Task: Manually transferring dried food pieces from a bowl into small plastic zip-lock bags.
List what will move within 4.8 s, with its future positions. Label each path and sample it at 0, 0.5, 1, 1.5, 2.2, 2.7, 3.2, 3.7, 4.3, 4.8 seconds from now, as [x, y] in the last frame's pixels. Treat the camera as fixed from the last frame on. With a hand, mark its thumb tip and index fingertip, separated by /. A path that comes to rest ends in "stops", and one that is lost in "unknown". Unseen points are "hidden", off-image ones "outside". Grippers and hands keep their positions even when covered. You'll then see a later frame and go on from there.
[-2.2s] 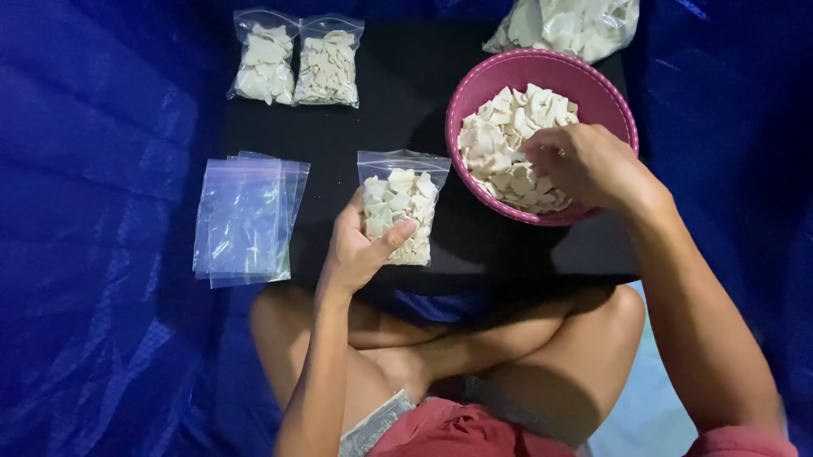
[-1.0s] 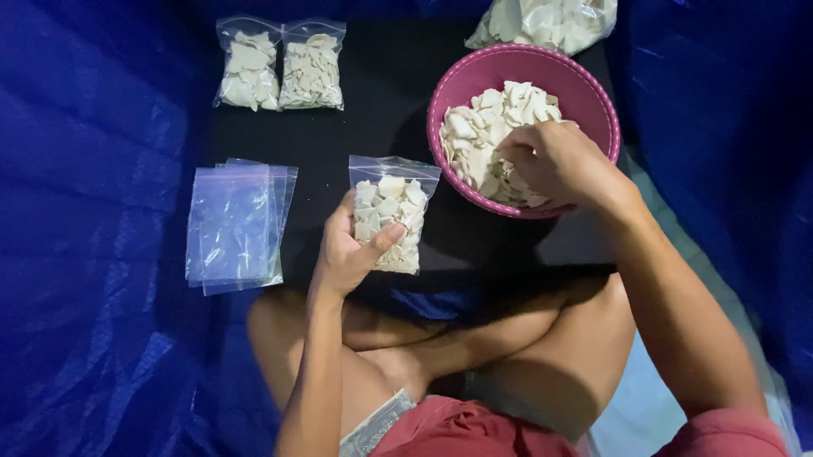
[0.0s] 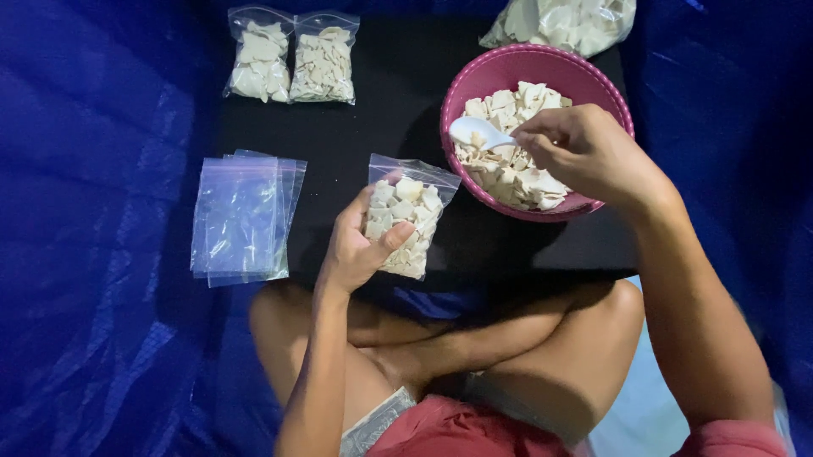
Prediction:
zip-lock bag filled with dried pieces: [406, 218] [408, 220] [406, 212] [391, 197] [374, 202] [385, 205] [371, 200] [341, 170] [324, 197] [329, 197]
white plastic spoon: [493, 137] [426, 153] [508, 117] [562, 128] stops
left hand: [422, 232]/[408, 183] [420, 232]/[407, 195] [407, 227]/[399, 190] [394, 209]/[385, 179] [392, 213]/[372, 187] [400, 223]/[379, 190] [392, 215]/[372, 181] [346, 174]/[328, 148] [301, 160]/[300, 169] [290, 195]/[282, 155]
right hand: [533, 148]/[518, 146] [461, 153]/[452, 153] [556, 124]/[546, 118] [460, 170]/[457, 153] [468, 170]/[459, 159] [407, 140]/[389, 121] [391, 170]/[356, 147] [350, 226]/[348, 177] [341, 244]/[340, 205] [346, 244]/[342, 209]

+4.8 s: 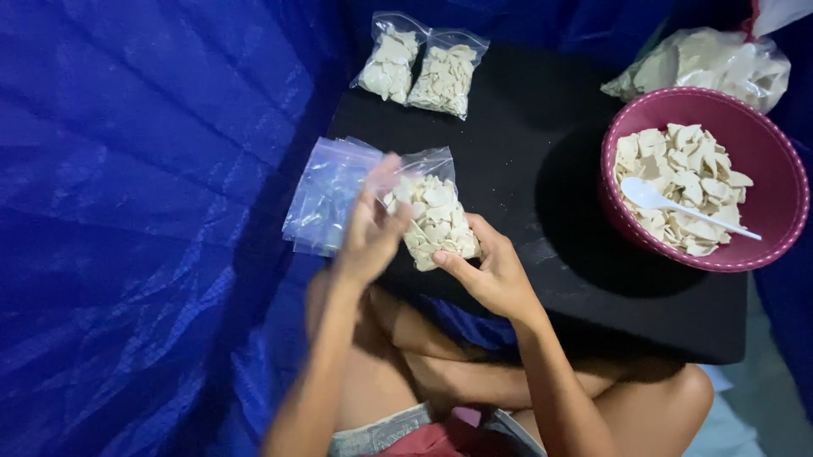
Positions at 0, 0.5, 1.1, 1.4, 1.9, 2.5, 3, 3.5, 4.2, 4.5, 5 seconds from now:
zip-lock bag filled with dried pieces: [429, 211] [414, 182] [426, 218] [427, 232] [433, 261] [437, 262] [429, 262] [429, 262] [444, 260] [441, 244] [420, 203]
left hand: [413, 201]/[399, 161] [426, 210]/[420, 185] [403, 243]/[370, 234] [435, 269]/[392, 217] [438, 268]/[436, 258] [431, 263]/[440, 252] [440, 259]/[431, 243] [435, 257]/[430, 233] [467, 272]/[448, 249] [457, 260]/[441, 236] [424, 199]/[411, 194]
right hand: [432, 259]/[437, 224] [428, 250]/[440, 191] [440, 224]/[461, 171] [461, 217]/[460, 178] [474, 225]/[450, 220] [458, 235]/[452, 230] [464, 233]/[462, 233] [454, 230]/[441, 225] [467, 211]/[456, 212] [471, 199]/[461, 191] [461, 215]/[444, 202]

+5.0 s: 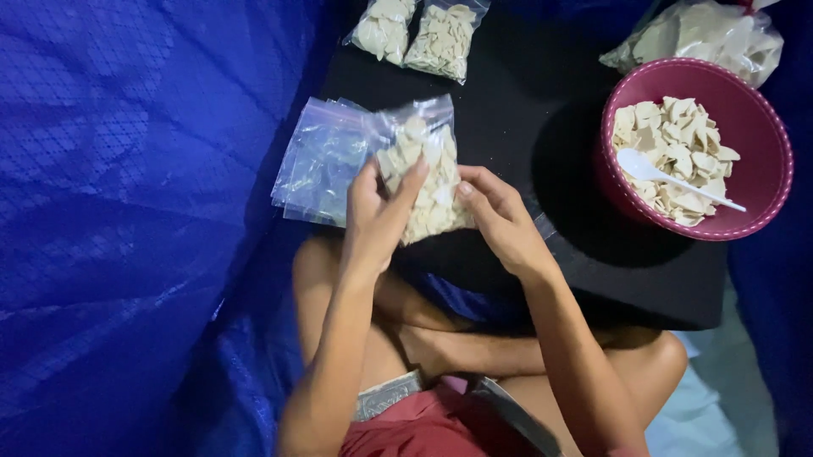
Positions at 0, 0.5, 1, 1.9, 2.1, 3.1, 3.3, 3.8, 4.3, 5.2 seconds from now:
zip-lock bag filled with dried pieces: [423, 171] [422, 150] [449, 162] [463, 190] [462, 192] [509, 44] [515, 37] [510, 47] stops
left hand: [430, 165]/[414, 161] [431, 120]/[412, 138] [469, 157]/[445, 156] [459, 169]/[447, 158] [462, 177]/[458, 171] [439, 79]/[430, 23] [430, 74]/[431, 38] [433, 76]/[433, 41] [434, 75]/[439, 48] [438, 72]/[445, 50]
right hand: [464, 185]/[446, 172] [485, 188]/[462, 175] [456, 218]/[453, 171] [454, 234]/[454, 192] [453, 235]/[453, 201] [496, 62]/[531, 43] [505, 57]/[543, 40] [497, 60]/[538, 57] [479, 96]/[530, 46] [475, 97]/[496, 55]

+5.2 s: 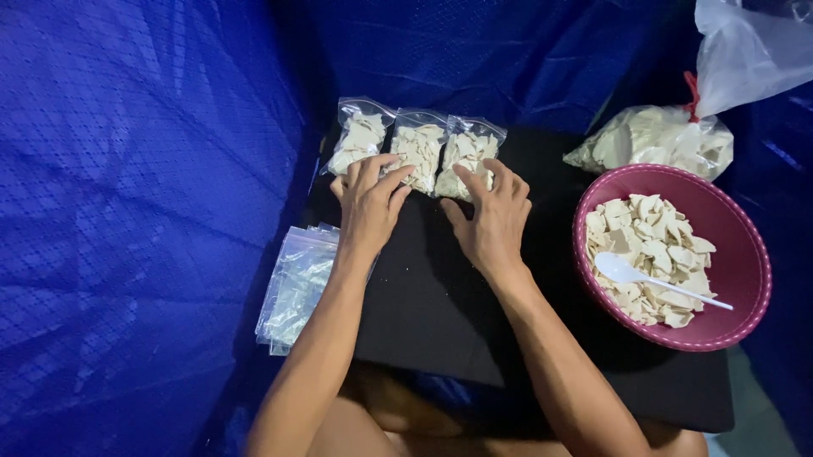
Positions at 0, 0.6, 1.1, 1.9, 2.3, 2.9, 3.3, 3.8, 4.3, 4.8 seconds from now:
stack of empty zip-lock bags: [300, 288] [300, 288] [300, 288] [300, 288] [300, 288] [313, 286] [328, 287] [345, 273] [331, 287] [331, 287]
single empty zip-lock bag: hidden hidden hidden hidden hidden hidden hidden [407, 221] [413, 276] [445, 292]
left hand: [411, 187]/[414, 169] [411, 185]/[413, 169] [408, 185]/[411, 171] [370, 172]/[374, 167] [319, 236]/[307, 223] [313, 234]/[299, 239] [302, 235]/[300, 236] [375, 305]/[372, 284] [407, 276]/[391, 244] [432, 271]/[437, 274]
right hand: [446, 203]/[458, 168] [452, 201]/[457, 169] [452, 201]/[455, 171] [434, 227]/[451, 184] [367, 278]/[366, 247] [365, 276]/[366, 249] [377, 252]/[379, 224] [455, 209]/[453, 211] [450, 258]/[443, 254] [587, 293]/[584, 275]

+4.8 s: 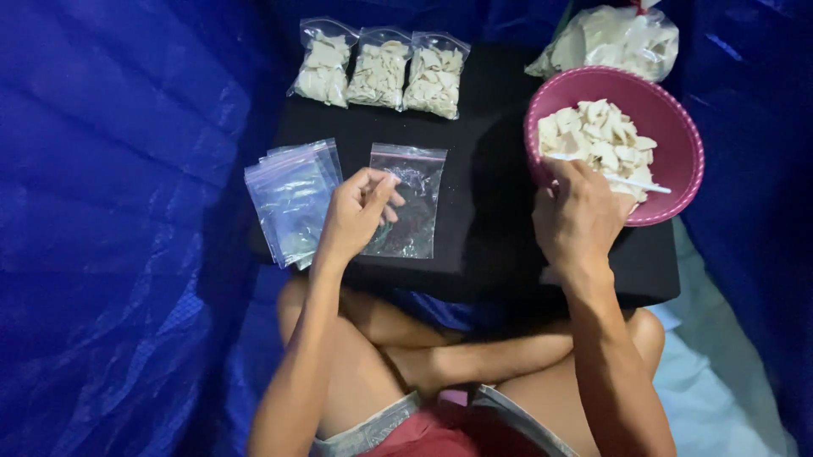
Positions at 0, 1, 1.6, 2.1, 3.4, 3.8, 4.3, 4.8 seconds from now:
single empty zip-lock bag: [405, 202] [399, 250] [359, 152] [364, 188] [405, 239] [363, 221] stops
left hand: [390, 182]/[397, 186] [369, 212]/[374, 211] [301, 171]/[301, 174] [396, 220]/[397, 224] [407, 284]/[412, 181] [306, 231]/[298, 169] [314, 203]/[301, 170] [333, 215]/[297, 161]
right hand: [544, 191]/[541, 173] [410, 218]/[401, 230] [411, 186]/[417, 143] [405, 207]/[391, 214] [393, 249]/[388, 235] [398, 266]/[378, 191] [394, 267]/[381, 192] [402, 250]/[381, 189]

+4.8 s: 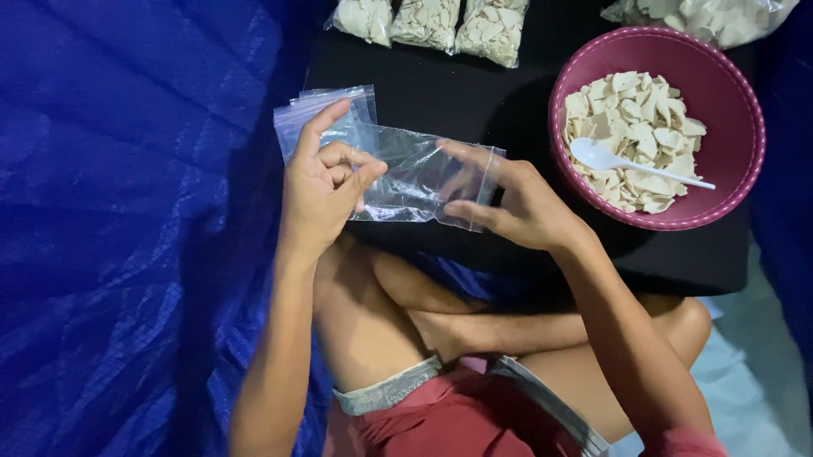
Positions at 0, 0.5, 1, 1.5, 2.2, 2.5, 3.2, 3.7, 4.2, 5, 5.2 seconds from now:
white plastic spoon: [633, 165] [633, 165] [633, 165] [633, 165] [633, 165] [633, 165] [633, 165] [633, 165] [612, 165] [757, 130] hidden
pink plastic bowl of dried pieces: [657, 128] [657, 128] [657, 128] [657, 128] [657, 128] [657, 128] [657, 128] [657, 128] [657, 128] [640, 140] [638, 138]
single empty zip-lock bag: [417, 176] [441, 193] [427, 184] [416, 202] [417, 213] [411, 168] [420, 150] [429, 187] [522, 161] [516, 182] [517, 180]
left hand: [379, 171]/[345, 106] [469, 273]/[456, 138] [430, 216]/[433, 127] [429, 199]/[426, 173] [410, 138]/[392, 164] [385, 148]/[378, 161] [302, 130]/[302, 117] [450, 180]/[412, 91] [567, 147]/[514, 89] [546, 163]/[530, 127] [543, 163]/[532, 126]
right hand: [452, 216]/[436, 145] [441, 222]/[429, 203] [465, 179]/[457, 213] [462, 162]/[459, 178] [470, 155]/[440, 127] [447, 186]/[435, 152] [477, 159]/[468, 146] [473, 212]/[467, 179] [646, 190]/[631, 177] [792, 147]/[807, 152] [672, 203]/[678, 205]

